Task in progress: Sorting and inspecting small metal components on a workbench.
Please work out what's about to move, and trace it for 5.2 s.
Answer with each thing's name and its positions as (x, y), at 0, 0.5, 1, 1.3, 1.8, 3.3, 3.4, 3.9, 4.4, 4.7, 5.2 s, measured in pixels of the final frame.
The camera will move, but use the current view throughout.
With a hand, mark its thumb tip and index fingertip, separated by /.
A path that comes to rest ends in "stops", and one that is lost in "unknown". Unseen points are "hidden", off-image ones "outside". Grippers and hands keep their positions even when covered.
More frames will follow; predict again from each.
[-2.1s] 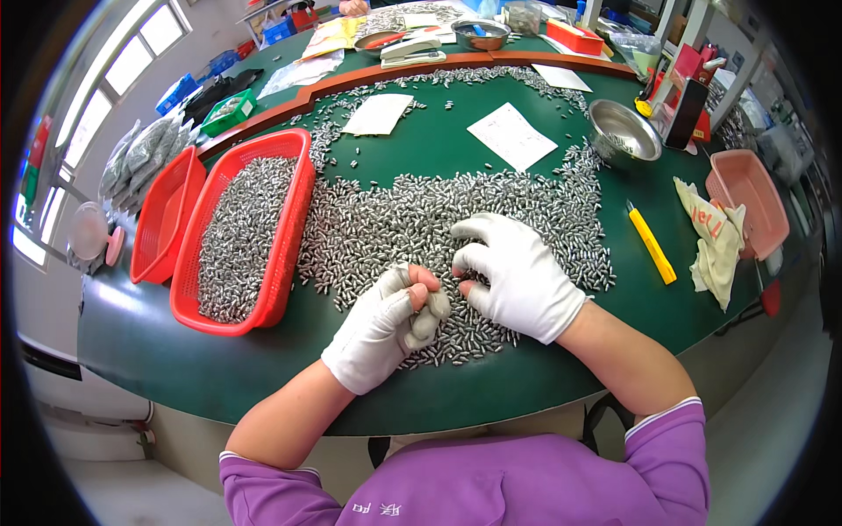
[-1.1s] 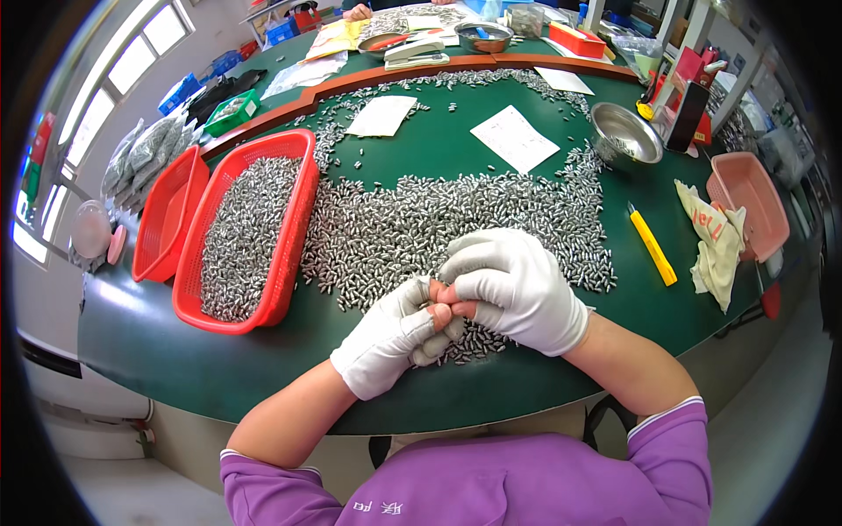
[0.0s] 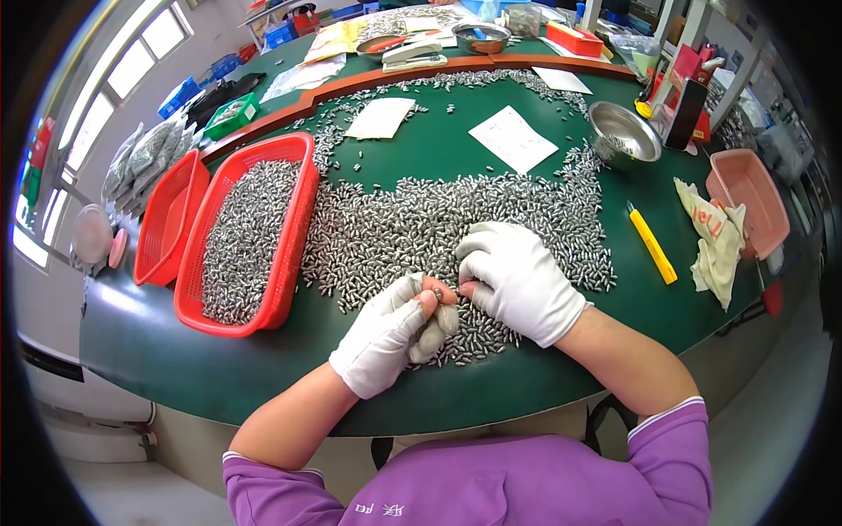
yellow utility knife: (653, 245) (653, 245) (653, 245) (653, 245) (653, 245) (667, 222) (627, 289) (468, 402) stops
left hand: (432, 290)/(446, 298) (444, 303)/(444, 299) (445, 303)/(446, 303) (444, 300)/(446, 305) (435, 294)/(447, 304) (411, 395)/(414, 386) (408, 398)/(412, 387) (416, 387)/(414, 381) (420, 384)/(421, 379) (423, 384)/(422, 379) (430, 384)/(428, 381)
right hand: (468, 290)/(471, 275) (452, 310)/(449, 290) (455, 309)/(456, 291) (469, 288)/(469, 272) (475, 284)/(477, 270) (669, 258)/(667, 244) (630, 328)/(632, 291) (502, 435)/(480, 396) stops

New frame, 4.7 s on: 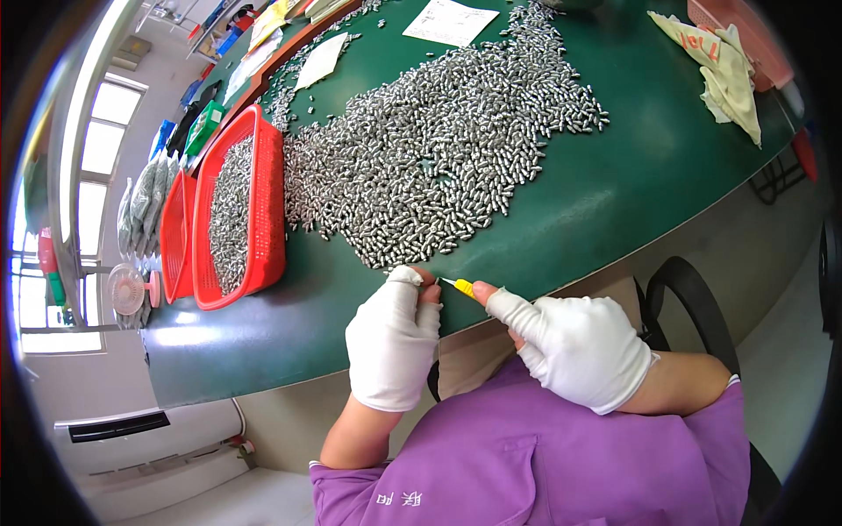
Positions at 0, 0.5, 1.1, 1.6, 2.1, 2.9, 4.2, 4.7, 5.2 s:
yellow utility knife: (467, 288) (470, 289) (487, 279) (639, 80) (636, 103) stops
left hand: (426, 290)/(422, 284) (433, 288)/(428, 285) (436, 279)/(428, 276) (440, 295)/(452, 297) (481, 327)/(493, 315) (442, 376)/(445, 364) (366, 173)/(389, 187) (385, 186)/(403, 187) (401, 192)/(414, 193)
right hand: (525, 335)/(484, 282) (531, 335)/(485, 285) (542, 321)/(500, 268) (658, 100)/(640, 66) (491, 326)/(494, 299) (447, 378)/(440, 388) (448, 152)/(450, 140) (433, 165)/(422, 153) (419, 207)/(393, 183)

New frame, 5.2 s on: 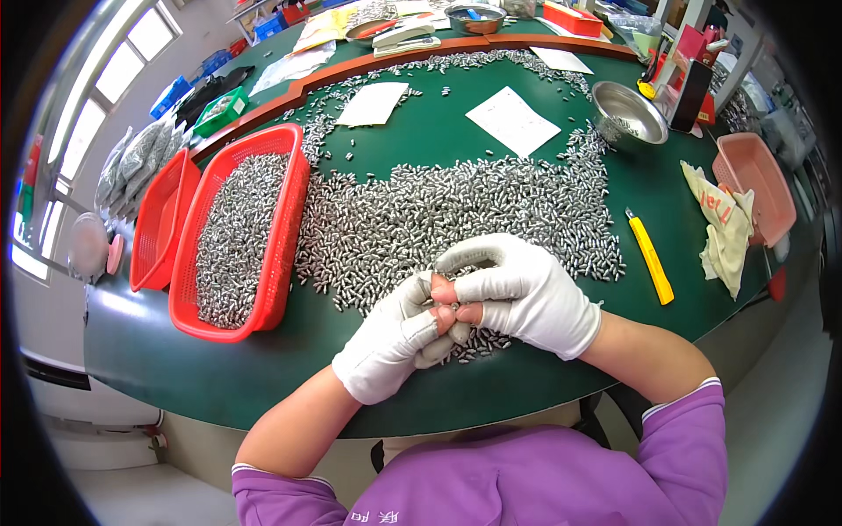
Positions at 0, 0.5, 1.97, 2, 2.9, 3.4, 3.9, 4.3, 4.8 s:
left hand: (450, 306)/(449, 299) (450, 310)/(449, 305) (451, 310)/(457, 308) (450, 311)/(456, 308) (432, 292)/(454, 303) (446, 306)/(452, 311) (439, 292)/(452, 310) (431, 290)/(447, 297) (447, 305)/(456, 303)
right hand: (457, 319)/(443, 294) (459, 319)/(449, 297) (462, 317)/(462, 292) (462, 314)/(461, 289) (477, 278)/(484, 266) (465, 302)/(461, 282) (492, 271)/(493, 256) (482, 278)/(485, 266) (463, 298)/(474, 279)

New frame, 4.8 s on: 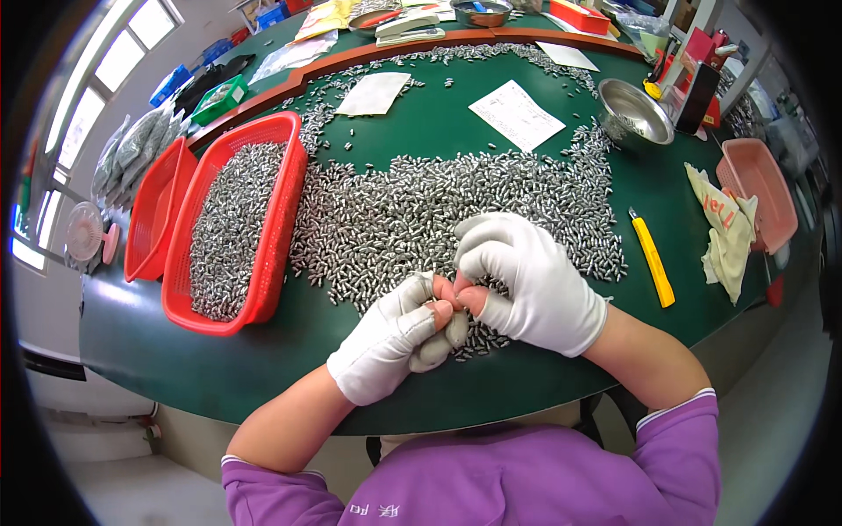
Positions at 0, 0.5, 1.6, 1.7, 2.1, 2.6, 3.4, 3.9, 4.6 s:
yellow utility knife: (653, 259) (653, 259) (653, 259) (653, 259) (653, 259) (653, 259) (653, 259) (653, 259) (591, 357)
left hand: (446, 302)/(456, 300) (445, 300)/(455, 305) (446, 307)/(452, 302) (450, 305)/(453, 301) (448, 302)/(447, 300) (452, 304)/(452, 306) (440, 298)/(450, 303) (392, 259)/(404, 272) (434, 374)/(444, 361)
right hand: (462, 295)/(474, 275) (482, 274)/(476, 252) (461, 312)/(461, 288) (463, 314)/(458, 293) (461, 309)/(465, 289) (466, 300)/(465, 282) (488, 268)/(481, 242) (567, 172)/(573, 148) (608, 384)/(596, 339)

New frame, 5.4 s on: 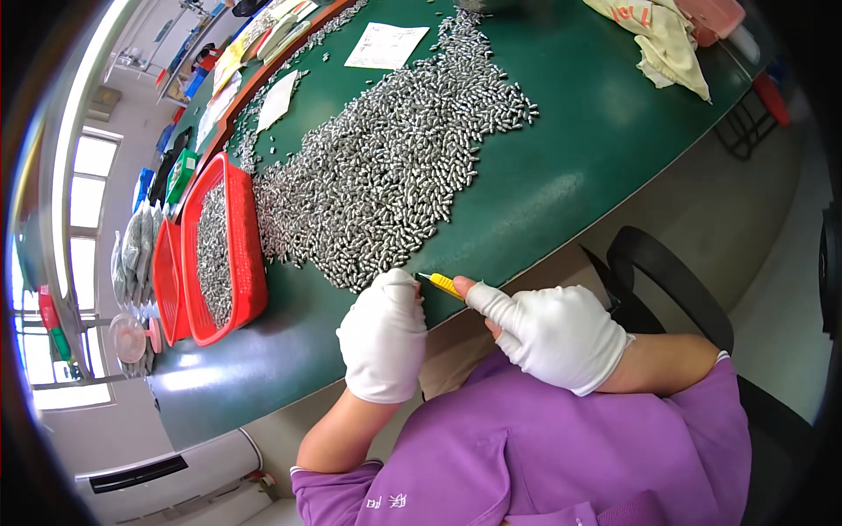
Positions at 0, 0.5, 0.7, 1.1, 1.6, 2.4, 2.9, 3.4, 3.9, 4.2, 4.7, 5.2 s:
yellow utility knife: (447, 285) (441, 283) (441, 282) (527, 88) (549, 65) stops
left hand: (409, 296)/(407, 288) (408, 297)/(406, 287) (409, 298)/(407, 286) (389, 277)/(385, 272) (307, 183)/(315, 188) (346, 197)/(361, 203) (350, 196)/(370, 201) (338, 194)/(366, 199) (342, 196)/(369, 194) (349, 197)/(375, 192) (344, 192)/(369, 198) (350, 204)/(357, 205)
right hand: (503, 326)/(467, 278) (502, 320)/(463, 276) (496, 323)/(463, 281) (571, 129)/(542, 89) (444, 161)/(435, 149) (366, 191)/(343, 181) (378, 171)/(340, 147) (401, 153)/(392, 142) (373, 197)/(359, 179) (370, 215)/(349, 201) (410, 154)/(399, 140) (365, 196)/(350, 182)

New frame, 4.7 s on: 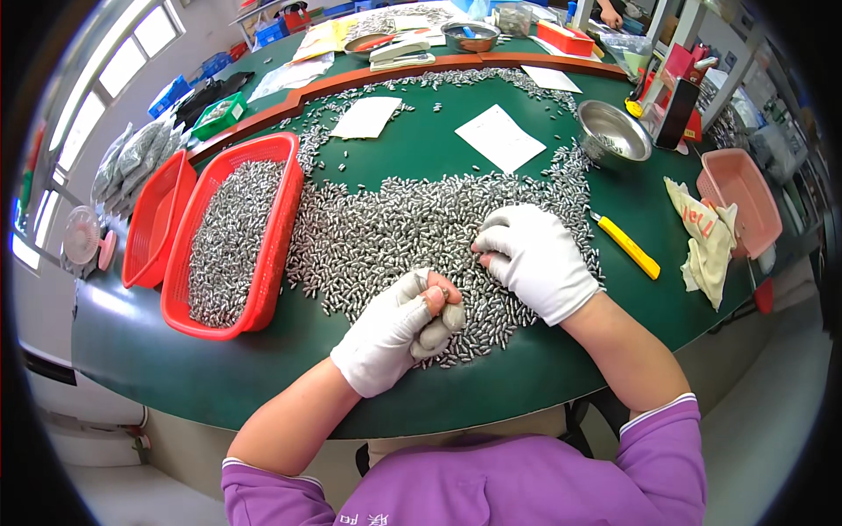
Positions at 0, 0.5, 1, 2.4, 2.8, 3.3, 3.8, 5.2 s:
yellow utility knife: (626, 246) (626, 246) (626, 246) (620, 237) (645, 252) (509, 393) (495, 393) (627, 240)
left hand: (441, 286)/(451, 296) (441, 299)/(434, 296) (438, 294)/(420, 287) (429, 318)/(422, 317) (443, 377)/(436, 371) (442, 381)/(438, 374) (447, 386)/(443, 382) (387, 255)/(397, 266)
right hand: (484, 262)/(482, 245) (454, 297)/(453, 281) (446, 295)/(456, 282) (616, 243)/(629, 224) (640, 282)/(629, 273) (531, 430)/(515, 383) (521, 432)/(502, 385) (458, 282)/(459, 269)

